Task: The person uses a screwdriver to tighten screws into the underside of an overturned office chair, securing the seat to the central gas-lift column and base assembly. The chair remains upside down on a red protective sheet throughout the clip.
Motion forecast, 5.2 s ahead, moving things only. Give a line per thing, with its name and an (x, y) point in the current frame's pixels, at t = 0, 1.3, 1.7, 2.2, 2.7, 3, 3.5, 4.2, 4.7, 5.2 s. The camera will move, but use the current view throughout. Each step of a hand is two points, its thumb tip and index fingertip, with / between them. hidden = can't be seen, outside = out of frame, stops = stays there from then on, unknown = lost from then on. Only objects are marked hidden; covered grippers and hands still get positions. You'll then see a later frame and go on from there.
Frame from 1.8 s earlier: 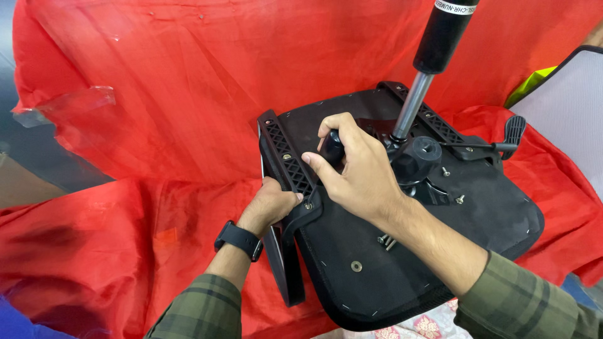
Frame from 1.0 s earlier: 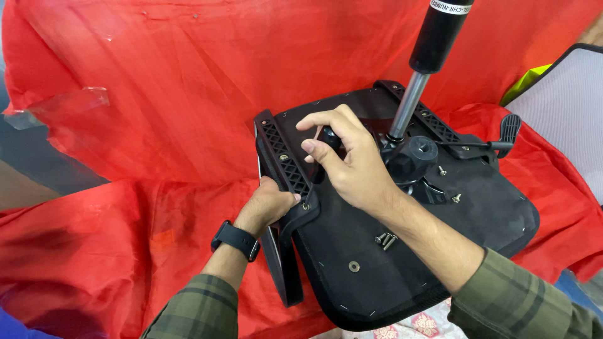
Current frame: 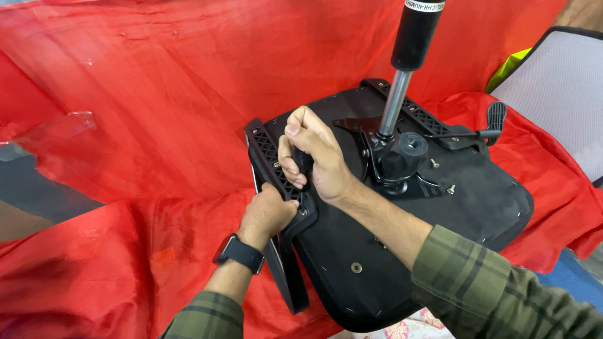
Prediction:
black-handled screwdriver: (302, 162) (298, 165) (294, 164) (289, 166) (292, 166) (291, 166) (294, 169) (294, 167) (299, 167) (300, 165)
left hand: (296, 205)/(268, 194) (303, 203)/(297, 208) (302, 203)/(295, 203) (305, 209)/(301, 200) (307, 213)/(299, 202) (306, 212)/(301, 203) (306, 213)/(297, 205) (306, 212)/(297, 203) (307, 214)/(300, 207) (307, 213)/(295, 204)
right hand: (295, 128)/(297, 138) (292, 115)/(286, 134) (289, 105)/(275, 141) (284, 115)/(281, 134) (277, 122)/(290, 126) (280, 119)/(272, 132) (284, 121)/(288, 130) (284, 121)/(287, 130) (293, 120)/(292, 132) (296, 111)/(278, 144)

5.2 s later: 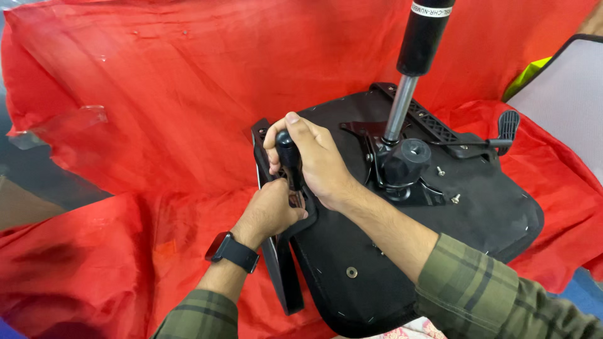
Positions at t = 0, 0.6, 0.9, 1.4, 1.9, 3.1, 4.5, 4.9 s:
black-handled screwdriver: (293, 168) (296, 167) (304, 172) (311, 167) (293, 170) (295, 172) (288, 172) (294, 174)
right hand: (291, 113)/(272, 145) (292, 112)/(271, 146) (283, 127)/(289, 137) (308, 111)/(293, 133) (297, 119)/(278, 143) (304, 116)/(282, 146) (262, 115)/(284, 125) (267, 150)/(296, 139)

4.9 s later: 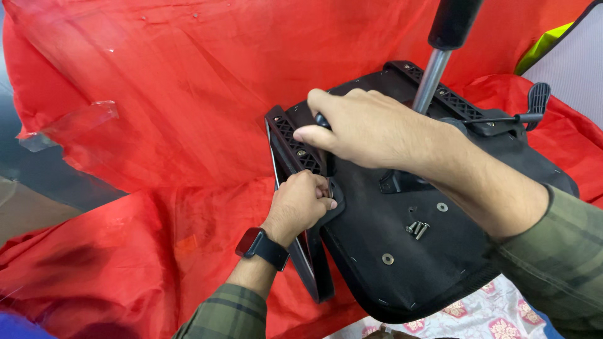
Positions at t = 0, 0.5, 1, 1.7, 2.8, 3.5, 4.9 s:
right hand: (301, 134)/(328, 122) (317, 157)/(335, 130) (333, 140)/(358, 124) (318, 146)/(348, 105) (328, 140)/(352, 114) (334, 167)/(324, 139) (332, 104)/(331, 110)

